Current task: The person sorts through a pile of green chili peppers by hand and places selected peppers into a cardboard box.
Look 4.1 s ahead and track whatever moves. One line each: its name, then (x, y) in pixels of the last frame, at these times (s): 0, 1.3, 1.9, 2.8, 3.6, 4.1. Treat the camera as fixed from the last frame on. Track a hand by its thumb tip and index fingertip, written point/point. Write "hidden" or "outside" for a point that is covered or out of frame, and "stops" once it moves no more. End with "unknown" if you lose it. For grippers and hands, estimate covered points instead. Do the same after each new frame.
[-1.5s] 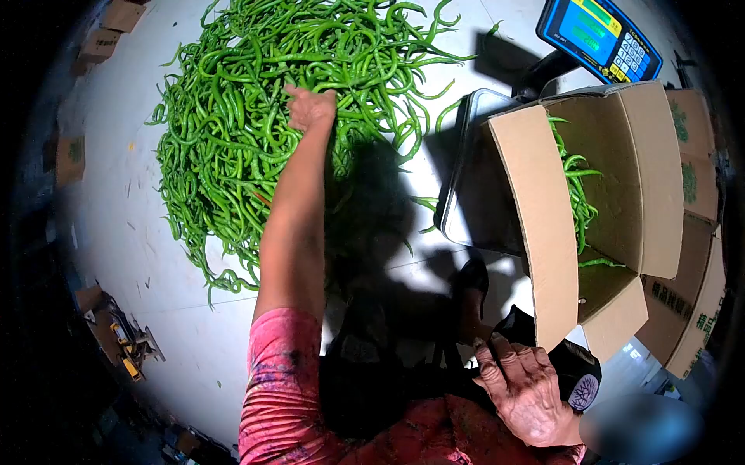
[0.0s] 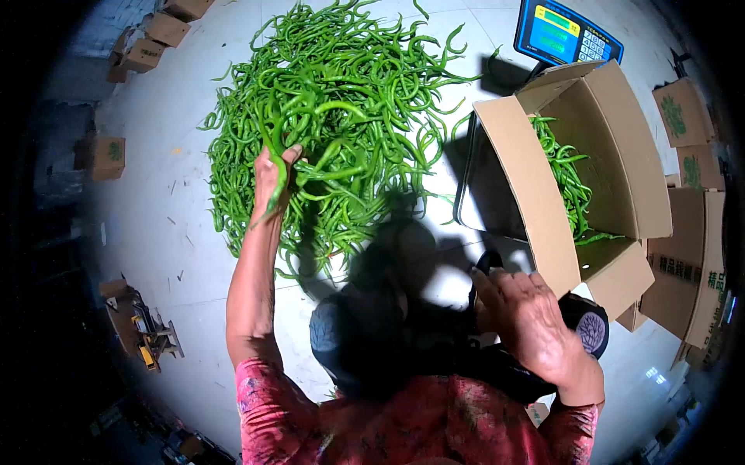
bunch of green chili peppers: (297, 142) (476, 332) (448, 298) (414, 279) (431, 274) (447, 282)
curved green chili pepper: hidden (585, 283) (577, 267) (586, 262) (674, 225) hidden
curled green chili pepper: hidden hidden (574, 222) (495, 180) (520, 203) (546, 222)
left hand: (299, 147)/(294, 134) (493, 331)/(501, 275) (472, 298)/(475, 261) (420, 259)/(424, 230) (427, 277)/(426, 235) (462, 286)/(461, 243)
right hand: (499, 310)/(483, 273) (537, 334)/(512, 298) (555, 277)/(533, 258) (603, 266)/(582, 240) (660, 253)/(659, 208) (580, 283)/(566, 252)

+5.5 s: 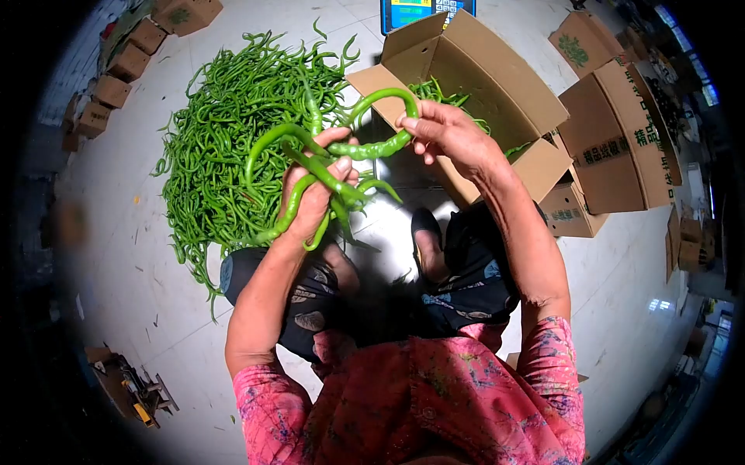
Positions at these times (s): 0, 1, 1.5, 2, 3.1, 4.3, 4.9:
bunch of green chili peppers: (317, 172) (303, 166) (300, 170) (303, 175) (298, 170) (235, 165) (375, 159)
curled green chili pepper: (404, 126) (417, 115) (459, 77) hidden hidden hidden hidden
left hand: (349, 160)/(344, 131) (323, 150)/(313, 125) (317, 150)/(311, 129) (297, 143)/(313, 120) (290, 135)/(307, 128) (233, 132)/(244, 119) (372, 167)/(356, 129)
right hand: (403, 122)/(399, 129) (426, 100)/(412, 105) (475, 68)/(464, 73) (358, 204)/(343, 181) (374, 139)/(373, 145) (398, 145)/(393, 139) (363, 146)/(357, 146)

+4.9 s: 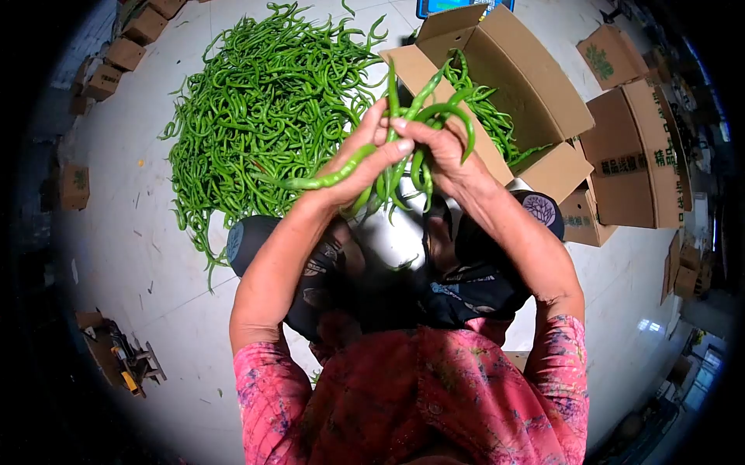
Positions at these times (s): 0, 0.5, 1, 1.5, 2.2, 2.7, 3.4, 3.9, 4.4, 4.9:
bunch of green chili peppers: (410, 137) (506, 110) (560, 106) (580, 110) (563, 118) (546, 114) (556, 117) (551, 113) (575, 115) (589, 116)
wrinkled green chili pepper: (332, 178) (358, 154) (374, 128) (474, 94) hidden hidden hidden hidden hidden hidden
small bunch of green chili peppers: hidden hidden hidden hidden hidden (371, 159) (389, 207) (354, 122) (398, 87) (463, 45)
slender green chili pepper: hidden hidden hidden hidden (568, 106) (556, 104) (561, 105) (552, 89) (578, 93) (592, 101)
left hand: (409, 144)/(391, 104) (357, 159)/(345, 142) (359, 123)/(369, 117) (421, 52)/(414, 50) (377, 159)/(378, 144) (376, 170)/(374, 169) (399, 202)/(398, 205) (369, 132)/(369, 116) (408, 105)/(411, 85) (485, 46)/(475, 34)
right hand: (400, 122)/(391, 121) (513, 81)/(494, 75) (573, 85)/(566, 78) (595, 91)/(588, 86) (584, 94)/(567, 80) (568, 86)/(551, 70) (573, 92)/(555, 77) (566, 86)/(554, 73) (591, 92)/(578, 80) (607, 99)/(595, 86)

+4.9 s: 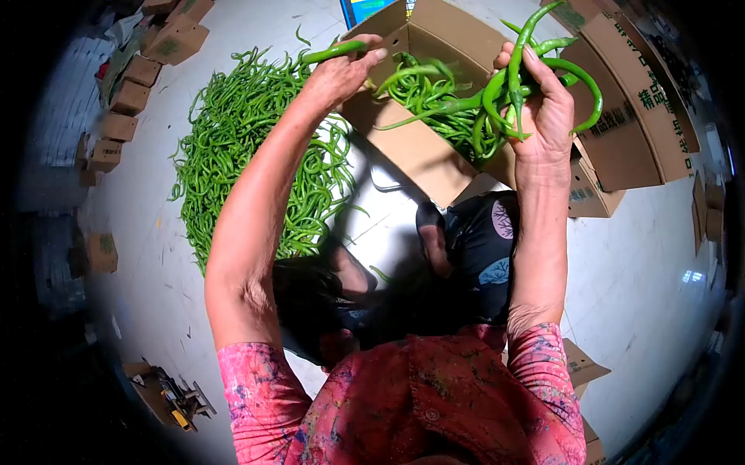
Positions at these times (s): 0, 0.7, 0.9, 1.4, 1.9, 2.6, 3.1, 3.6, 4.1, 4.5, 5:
bunch of green chili peppers: (518, 84) (492, 84) (464, 91) (465, 89) (470, 87) (469, 95) (465, 94) (487, 99) (484, 99) (473, 97) (479, 95)
slender green chili pepper: (516, 64) (475, 68) (431, 77) (337, 59) hidden hidden hidden hidden hidden hidden hidden
long curved green chili pepper: hidden hidden hidden (445, 66) (456, 62) (367, 84) hidden hidden hidden hidden hidden
hooked green chili pepper: hidden hidden hidden hidden (460, 111) (454, 107) (439, 114) (376, 75) hidden hidden hidden
curved green chili pepper: hidden hidden hidden hidden hidden hidden hidden hidden hidden (433, 101) (380, 72)
left hand: (384, 53)/(379, 42) (411, 39)/(405, 34) (442, 85)/(434, 79) (347, 57)/(348, 51) (375, 63)/(367, 45) (374, 100)/(383, 89) (431, 123)/(425, 124) (380, 97)/(373, 98) (377, 81)/(374, 78) (433, 112)/(435, 112) (375, 72)/(388, 70)
right hand: (532, 53)/(514, 43) (488, 58)/(480, 42) (450, 68)/(444, 58) (446, 75)/(438, 60) (451, 72)/(451, 54) (466, 62)/(446, 54) (452, 64)/(440, 57) (496, 49)/(468, 50) (499, 51)/(471, 48) (470, 57)/(447, 49) (487, 53)/(464, 49)

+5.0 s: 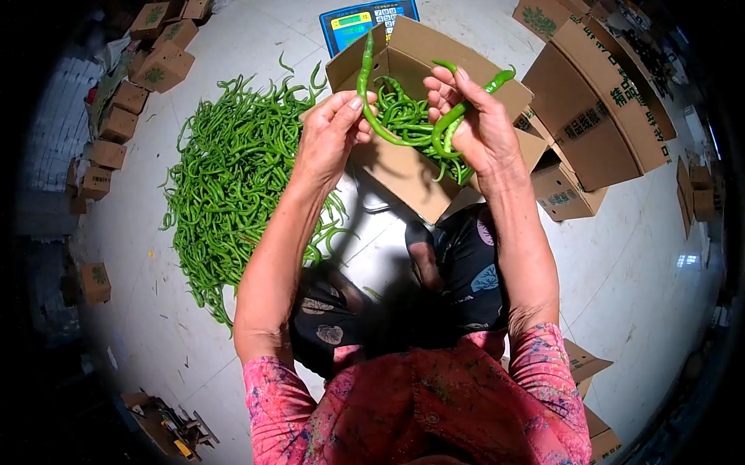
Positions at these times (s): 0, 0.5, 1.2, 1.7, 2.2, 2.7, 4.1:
bunch of green chili peppers: (456, 114) (424, 113) (456, 101) (427, 117) hidden hidden hidden
green chili pepper: (471, 100) (429, 101) (381, 97) hidden hidden hidden hidden
left hand: (360, 99)/(371, 97) (425, 137)/(422, 126) (381, 118)/(381, 109) (429, 141)/(431, 141) (405, 118)/(406, 114) outside (184, 299)/(166, 271)
right hand: (461, 74)/(440, 72) (407, 105)/(397, 97) (467, 77)/(439, 68) (423, 90)/(399, 86) (478, 74)/(459, 66) (396, 98)/(382, 99) (353, 126)/(345, 126)

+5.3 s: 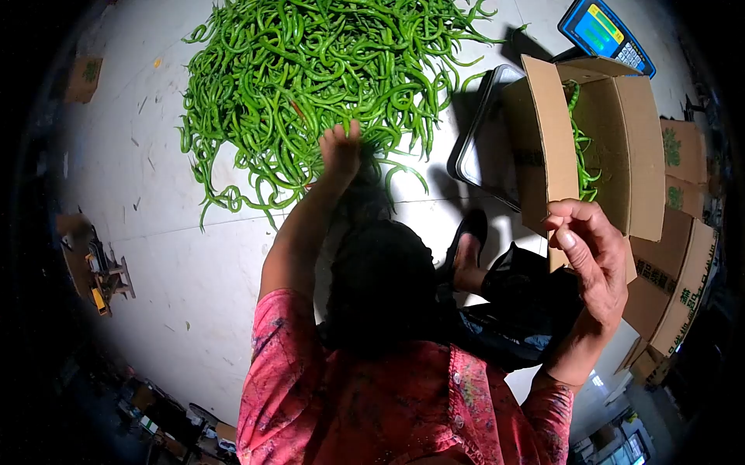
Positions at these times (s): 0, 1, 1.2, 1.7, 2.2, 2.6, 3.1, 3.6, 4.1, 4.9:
bunch of long green chili peppers: hidden (357, 141) (343, 110) (272, 48) (413, 105) (574, 215) (502, 164) (526, 165) (534, 201) (530, 193)
long green chili pepper: hidden hidden hidden hidden hidden (583, 221) (643, 196) hidden hidden hidden
bent green chili pepper: hidden hidden hidden hidden (485, 111) (596, 229) (539, 179) (559, 192) (560, 223) hidden
left hand: (354, 152)/(351, 119) (362, 150)/(362, 130) (344, 131)/(337, 111) (297, 53)/(299, 33) (460, 126)/(477, 81) (583, 270)/(592, 190) (530, 204)/(537, 140) (549, 221)/(547, 162) (550, 248)/(554, 197) (555, 240)/(555, 189)
right hand: (561, 231)/(554, 209) (567, 246)/(563, 221) (564, 254)/(562, 228) (563, 253)/(553, 229) (571, 241)/(568, 189) (570, 245)/(556, 220) (681, 230)/(681, 199) (631, 221)/(622, 193) (566, 235)/(555, 224) (627, 233)/(622, 189)

